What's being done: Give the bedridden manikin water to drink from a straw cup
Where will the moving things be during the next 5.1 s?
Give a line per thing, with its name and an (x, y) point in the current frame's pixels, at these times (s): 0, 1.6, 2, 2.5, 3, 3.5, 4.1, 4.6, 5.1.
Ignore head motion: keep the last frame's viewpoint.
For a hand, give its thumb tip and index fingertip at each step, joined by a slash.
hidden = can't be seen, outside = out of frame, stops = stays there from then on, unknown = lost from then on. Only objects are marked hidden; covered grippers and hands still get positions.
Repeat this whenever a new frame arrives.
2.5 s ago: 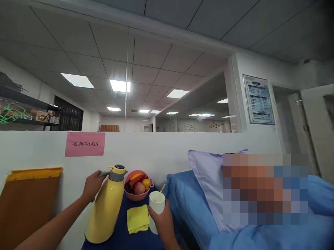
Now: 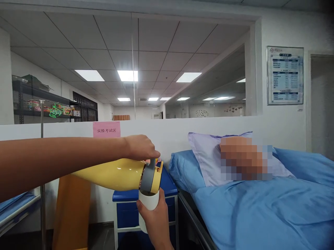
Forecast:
yellow thermos jug: (116, 174) (120, 186) (116, 185) (110, 184) (106, 181) (108, 181) (111, 184) (110, 182) (109, 181)
white cup with straw: (148, 210) (149, 221) (148, 222) (143, 218) (143, 216) (145, 217) (146, 220) (148, 216) (147, 216)
left hand: (148, 153)/(151, 155) (158, 166)/(157, 168) unknown
right hand: (140, 200)/(149, 189) (142, 209)/(150, 197) (141, 207)/(149, 194) (136, 204)/(144, 193) (136, 204)/(144, 193) (138, 204)/(145, 191) (138, 206)/(146, 194) (141, 203)/(150, 191) (138, 204)/(147, 190)

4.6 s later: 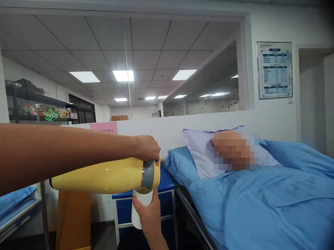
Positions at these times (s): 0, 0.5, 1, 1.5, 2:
yellow thermos jug: (105, 178) (104, 177) (108, 182) (105, 189) (123, 172)
white cup with straw: (141, 207) (140, 207) (141, 212) (140, 215) (151, 209)
right hand: (135, 196)/(143, 185) (132, 197)/(141, 185) (134, 199)/(142, 188) (134, 204)/(139, 192) (148, 197)/(153, 197)

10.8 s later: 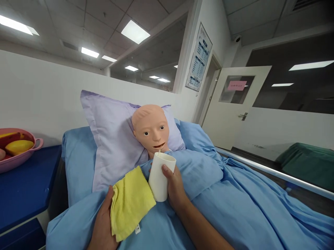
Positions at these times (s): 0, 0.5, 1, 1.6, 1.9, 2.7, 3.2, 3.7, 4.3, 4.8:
yellow cloth: (131, 202) (134, 206) (134, 208) (133, 209) (133, 210) (133, 212) stops
left hand: (113, 187)/(130, 178) (118, 191)/(127, 184) (121, 196)/(125, 190) (123, 198)/(124, 192) (125, 201)/(124, 191) (126, 201)/(124, 190) (127, 202)/(123, 191) (129, 204)/(125, 191) stops
right hand: (162, 164)/(158, 157) (166, 161)/(159, 157) (171, 157)/(158, 160) (166, 163)/(158, 158) (166, 165)/(157, 160) (160, 170)/(156, 162) (157, 172)/(154, 163) (157, 172)/(154, 162) (158, 171)/(154, 164) (161, 170)/(157, 161)

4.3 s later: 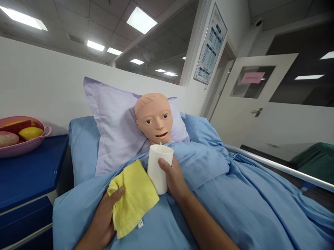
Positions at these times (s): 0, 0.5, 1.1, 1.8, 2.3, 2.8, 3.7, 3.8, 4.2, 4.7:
white cup with straw: (160, 169) (162, 168) (161, 168) (165, 169) (170, 168) stops
yellow cloth: (133, 197) (133, 197) (133, 198) (120, 151) (161, 127) (156, 138) (155, 140) (158, 138) (157, 128) (157, 137)
left hand: (129, 190)/(125, 177) (129, 189)/(126, 176) (129, 187)/(125, 176) (125, 154)/(114, 143) (168, 141)/(178, 132) (162, 152)/(172, 143) (159, 153)/(169, 145) (155, 146)/(168, 137) (167, 143)/(175, 135) (155, 146)/(171, 135)
right hand: (158, 158)/(156, 152) (162, 156)/(159, 149) (163, 156)/(158, 149) (167, 158)/(167, 152) (175, 155)/(173, 149) (177, 155)/(173, 150) (174, 154)/(172, 150) stops

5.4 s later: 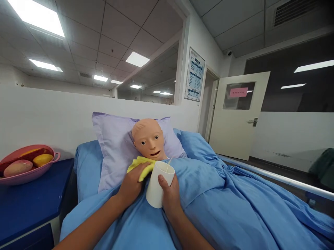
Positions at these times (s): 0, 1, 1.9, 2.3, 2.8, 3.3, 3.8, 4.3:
yellow cloth: (141, 167) (136, 179) stops
left hand: (144, 172)/(150, 163) (134, 171)/(141, 169) stops
right hand: (159, 173)/(161, 167) (152, 175)/(154, 170) stops

